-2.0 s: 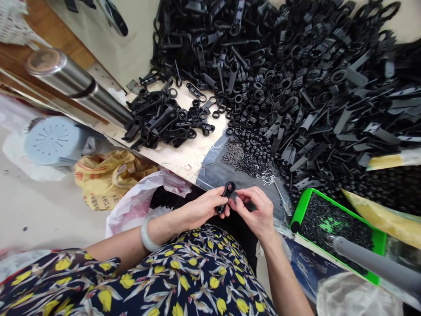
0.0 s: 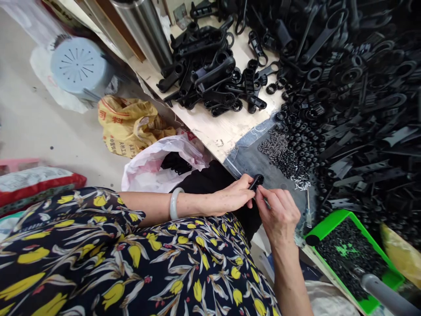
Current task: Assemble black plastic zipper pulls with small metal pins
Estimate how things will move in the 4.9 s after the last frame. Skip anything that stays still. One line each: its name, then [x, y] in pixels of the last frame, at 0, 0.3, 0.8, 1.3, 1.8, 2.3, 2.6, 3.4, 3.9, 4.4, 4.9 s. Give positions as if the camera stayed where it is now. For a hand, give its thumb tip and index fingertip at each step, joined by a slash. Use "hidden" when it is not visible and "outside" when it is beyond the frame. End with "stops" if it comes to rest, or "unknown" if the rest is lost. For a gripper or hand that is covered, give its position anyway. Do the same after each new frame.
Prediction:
left hand: [254, 195]/[258, 189] [253, 194]/[256, 189] [254, 196]/[253, 194] [255, 199]/[256, 185] [258, 188]/[254, 187] [260, 188]/[256, 187] [258, 187]/[254, 187] [257, 192]/[254, 186] [255, 197]/[255, 186] stops
right hand: [260, 192]/[258, 192] [259, 189]/[260, 197] [251, 185]/[251, 187] [255, 199]/[250, 200] [256, 202]/[255, 186] [263, 188]/[259, 187] [260, 189]/[258, 191] [254, 189]/[254, 187] [249, 196]/[247, 192] [265, 192]/[261, 188] [260, 190]/[256, 193]

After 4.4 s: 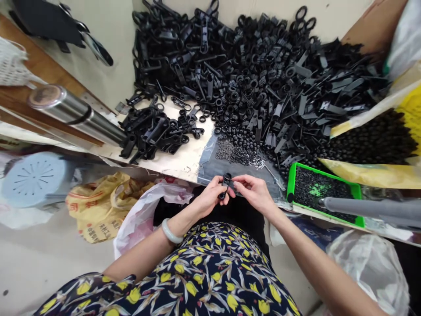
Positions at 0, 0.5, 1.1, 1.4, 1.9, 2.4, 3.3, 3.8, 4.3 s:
thin metal pick tool: [274, 178] [274, 178] [274, 178] [274, 178] [274, 178] [268, 168] [239, 187] stops
left hand: [230, 188]/[227, 184] [230, 189]/[230, 183] [228, 189]/[229, 184] [227, 191]/[230, 184] [229, 188]/[230, 183] [228, 187]/[230, 182] [238, 187]/[236, 188] stops
right hand: [235, 184]/[233, 182] [228, 183]/[231, 189] [227, 183]/[231, 188] [226, 184]/[232, 188] [228, 184]/[231, 189] [274, 174]/[274, 177] [242, 188]/[234, 188] stops

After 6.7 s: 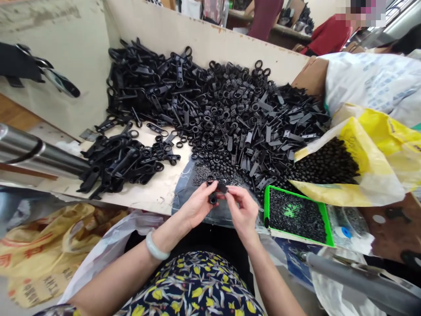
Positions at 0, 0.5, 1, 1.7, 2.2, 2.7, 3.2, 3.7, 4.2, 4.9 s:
black plastic zipper pull with ring end: [212, 192] [212, 197] [209, 201] [209, 203] [208, 204] [206, 209] [209, 198] [217, 199] [221, 205] [223, 204]
flat black plastic cover plate: [222, 187] [223, 203] [213, 207] [211, 211] [209, 214] [210, 210] [212, 199] [220, 200] hidden hidden
left hand: [219, 184]/[218, 185] [220, 205]/[219, 193] [216, 201]/[217, 195] [217, 200]/[216, 200] [215, 202]/[218, 201] [208, 211]/[205, 204] [217, 168]/[217, 165] [223, 177]/[225, 173] [223, 206]/[227, 203] [226, 204]/[228, 202]
right hand: [229, 196]/[228, 192] [228, 216]/[225, 207] [218, 218]/[214, 209] [215, 222]/[211, 214] [211, 219]/[213, 213] [218, 214]/[213, 205] [216, 205]/[214, 202] [244, 197]/[240, 195] [235, 193]/[235, 195] [234, 203]/[231, 206]

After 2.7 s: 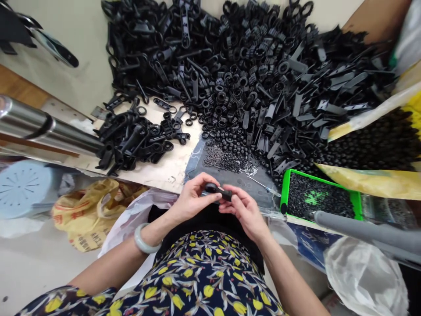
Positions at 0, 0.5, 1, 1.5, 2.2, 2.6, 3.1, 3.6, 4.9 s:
black plastic zipper pull with ring end: [218, 190] [222, 180] [230, 181] [234, 187] [237, 186] [236, 186] [236, 185] [235, 185] hidden
flat black plastic cover plate: [223, 192] [225, 181] [233, 182] hidden hidden hidden hidden hidden hidden
gray electric screwdriver: [365, 231] [365, 231] [365, 231] [365, 231] [365, 231] [365, 231] [403, 257] [297, 187] [349, 233]
left hand: [220, 192]/[217, 185] [231, 147]/[231, 144] [238, 157]/[240, 153] [237, 189]/[241, 185] [240, 187]/[242, 184] [241, 186]/[243, 184] [240, 187]/[243, 185] [240, 186]/[242, 188] [233, 192]/[236, 190]
right hand: [231, 197]/[225, 187] [229, 187]/[227, 184] [261, 180]/[256, 178] [250, 175]/[250, 178] [249, 186]/[246, 188] [248, 196]/[243, 190] [344, 223]/[373, 209] [261, 175]/[271, 165] [302, 219]/[323, 192]

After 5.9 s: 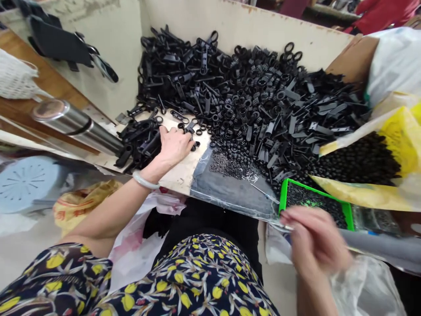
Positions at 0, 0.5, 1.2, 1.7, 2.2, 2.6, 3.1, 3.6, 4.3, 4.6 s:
black plastic zipper pull body: hidden [197, 154] [197, 156] [208, 156] [205, 163] [203, 159] hidden hidden hidden hidden
left hand: [194, 141]/[190, 143] [194, 171]/[200, 166] [192, 165]/[197, 162] [209, 166]/[207, 166] [200, 165]/[202, 163] [200, 171]/[205, 170] [197, 165]/[200, 166] [215, 176]/[215, 176] [220, 171]/[219, 174] [222, 172]/[220, 175]
right hand: [267, 205]/[266, 198] [225, 176]/[225, 175] [226, 180]/[225, 181] [224, 178]/[223, 179] [224, 179]/[223, 179] [225, 179]/[224, 180] [224, 179]/[224, 180] [228, 178]/[225, 177] [231, 177]/[229, 177] [231, 177]/[229, 178]

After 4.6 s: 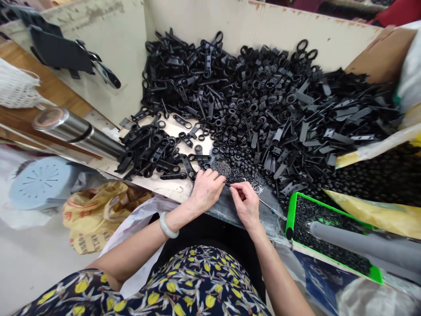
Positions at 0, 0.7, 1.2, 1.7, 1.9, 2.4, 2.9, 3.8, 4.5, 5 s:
left hand: [223, 183]/[222, 185] [219, 184]/[219, 184] [207, 197]/[218, 188] [212, 203]/[219, 191] [207, 197]/[211, 195] [210, 188]/[213, 188] [224, 191]/[225, 195] [231, 202]/[232, 209] [234, 206]/[231, 210] [231, 203]/[228, 208]
right hand: [233, 189]/[230, 189] [233, 189]/[230, 189] [233, 189]/[230, 189] [233, 189]/[230, 189] [232, 188]/[231, 189] [232, 189]/[230, 189] [234, 198]/[233, 196] [235, 207]/[233, 206] [236, 208]/[235, 206] [233, 209]/[231, 204]

